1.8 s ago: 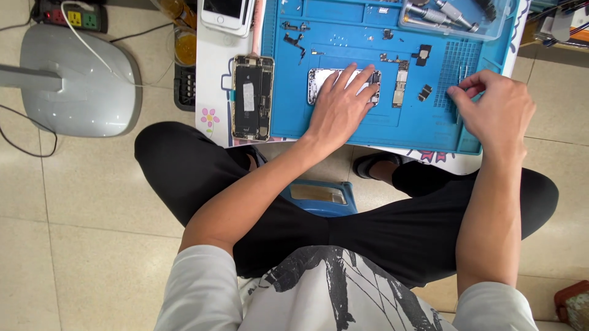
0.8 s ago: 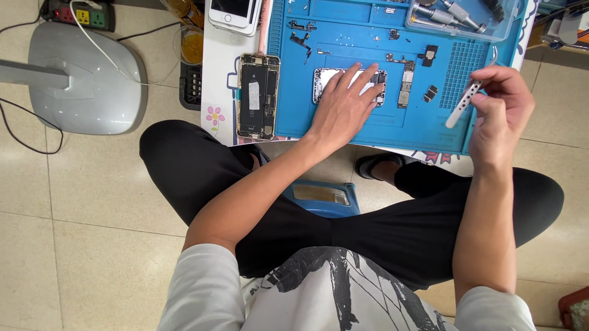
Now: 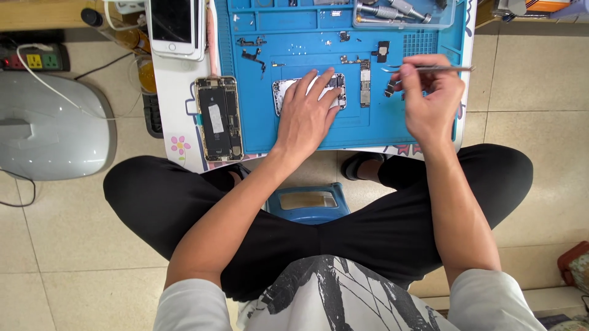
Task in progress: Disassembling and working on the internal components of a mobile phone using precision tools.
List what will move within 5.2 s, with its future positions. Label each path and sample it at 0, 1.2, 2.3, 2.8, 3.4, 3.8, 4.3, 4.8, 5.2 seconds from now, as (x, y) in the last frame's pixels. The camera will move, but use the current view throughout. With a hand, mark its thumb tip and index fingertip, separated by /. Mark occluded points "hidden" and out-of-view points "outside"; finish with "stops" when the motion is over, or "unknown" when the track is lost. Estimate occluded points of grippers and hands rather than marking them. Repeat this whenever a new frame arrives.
curved metal tweezers: (427, 69) (359, 111) (351, 118) (353, 117) (388, 84) (386, 83) (388, 86) (381, 98) (380, 100)
left hand: (336, 106)/(338, 90) (315, 68)/(319, 56) (329, 82)/(329, 84) (323, 89)/(328, 85) (334, 95)/(340, 84) (334, 95)/(338, 94) (336, 89)/(335, 87) (332, 90)/(337, 85) (333, 88)/(340, 83)
right hand: (402, 68)/(406, 60) (339, 121)/(340, 119) (338, 128)/(339, 124) (339, 128)/(339, 124) (360, 89)/(364, 86) (359, 89)/(363, 87) (363, 92)/(370, 79) (356, 92)/(354, 92) (356, 91)/(354, 95)

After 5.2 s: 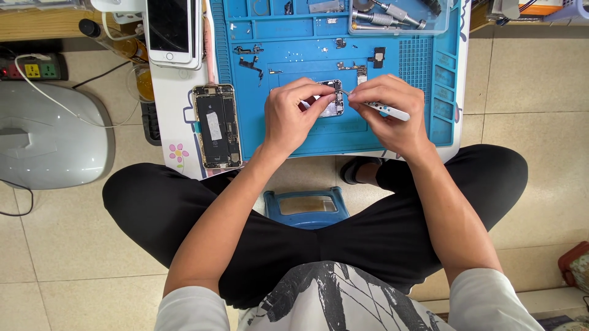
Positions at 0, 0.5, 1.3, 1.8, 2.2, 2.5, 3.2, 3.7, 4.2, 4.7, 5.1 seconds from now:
curved metal tweezers: (375, 106) (375, 106) (369, 94) (363, 94) (360, 94) (360, 93) (359, 93) (359, 94) (357, 94) (367, 92) (373, 91)
left hand: (329, 94)/(335, 90) (330, 96)/(335, 91) (324, 106)/(329, 99) (325, 101)/(329, 97) (324, 100)/(329, 98) (322, 100)/(328, 98) (321, 101)/(328, 97) (320, 100)/(328, 97) (323, 104)/(328, 92) (323, 105)/(329, 94) (332, 100)/(332, 101)

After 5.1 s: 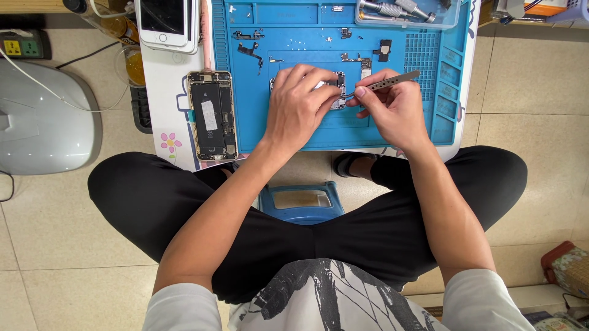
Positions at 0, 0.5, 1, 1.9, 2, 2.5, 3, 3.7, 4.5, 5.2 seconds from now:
curved metal tweezers: (381, 85) (389, 82) (392, 96) (390, 101) (386, 101) (380, 108) (365, 100) (378, 96) (375, 85) (374, 85)
left hand: (337, 93)/(338, 94) (339, 87)/(339, 87) (341, 87)/(342, 82) (342, 91)/(343, 86) (342, 90)/(343, 85) (342, 94)/(344, 80) (337, 103)/(335, 84) (338, 106)/(335, 88) stops
right hand: (358, 90)/(356, 88) (367, 86)/(365, 84) (358, 89)/(364, 91) (359, 94)/(361, 98) (358, 92)/(361, 96) (361, 87)/(367, 86) (370, 80)/(373, 72) (371, 82)/(371, 81) (355, 84)/(355, 84) (352, 87)/(353, 86)

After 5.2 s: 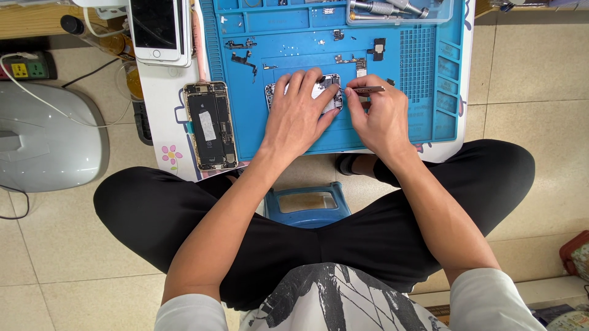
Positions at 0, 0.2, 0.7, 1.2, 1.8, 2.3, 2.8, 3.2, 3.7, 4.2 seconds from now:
curved metal tweezers: (363, 89) (363, 89) (362, 92) (423, 72) (419, 72) (408, 82) stops
silver precision screwdriver: (405, 6) (405, 6) (405, 6) (405, 6) (405, 6) (405, 6) (397, 5) outside (367, 84) (365, 81)
right hand: (348, 88)/(349, 87) (348, 89)/(349, 87) (351, 88)/(351, 87) (407, 61)/(412, 44) (428, 82)/(427, 66) (426, 18)/(424, 11) (418, 10)/(424, 6) outside (360, 75)/(372, 75) (355, 90)/(369, 67)

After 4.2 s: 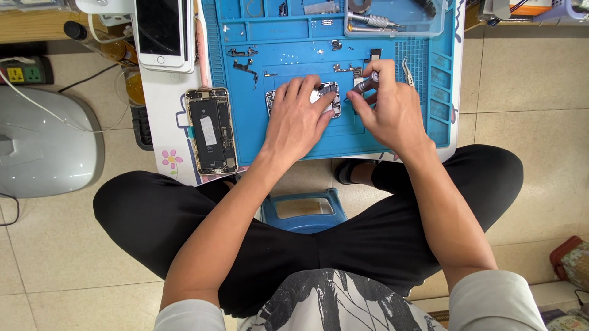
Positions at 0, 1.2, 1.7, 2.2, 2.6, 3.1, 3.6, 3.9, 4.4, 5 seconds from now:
silver precision screwdriver: (364, 85) (359, 85) (354, 87) (350, 90) (341, 92) (339, 92) (341, 91) (341, 92) (343, 90) (346, 89)
right hand: (354, 95)/(368, 73) (349, 88)/(367, 73) (343, 90)/(356, 79) (337, 85)/(348, 72) (348, 77)/(342, 71) (344, 77)/(335, 70) (343, 75)/(341, 74) (348, 78)/(341, 72) (349, 75)/(342, 70) (345, 74)/(344, 61)

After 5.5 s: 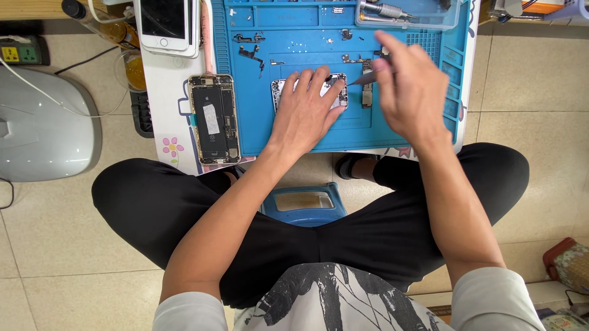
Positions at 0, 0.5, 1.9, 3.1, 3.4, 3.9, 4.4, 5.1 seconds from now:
curved metal tweezers: (418, 58) (418, 58) (418, 58) (390, 110) (384, 109) (412, 100) (395, 103) (389, 105)
silver precision screwdriver: (372, 74) (469, 5) (412, 6) stops
left hand: (343, 104)/(338, 79) (343, 103)/(337, 78) (341, 103)/(334, 83) (347, 98)/(348, 90) (342, 97)/(346, 98) (331, 88)/(336, 90) (339, 97)/(348, 93) (341, 100)/(350, 96)
right hand: (378, 59)/(382, 32) (460, 6)/outside (438, 48)/(444, 44) (371, 101)/(373, 104) (357, 102)/(357, 99) (381, 88)/(383, 89) (368, 97)/(370, 95) (362, 100)/(366, 99)

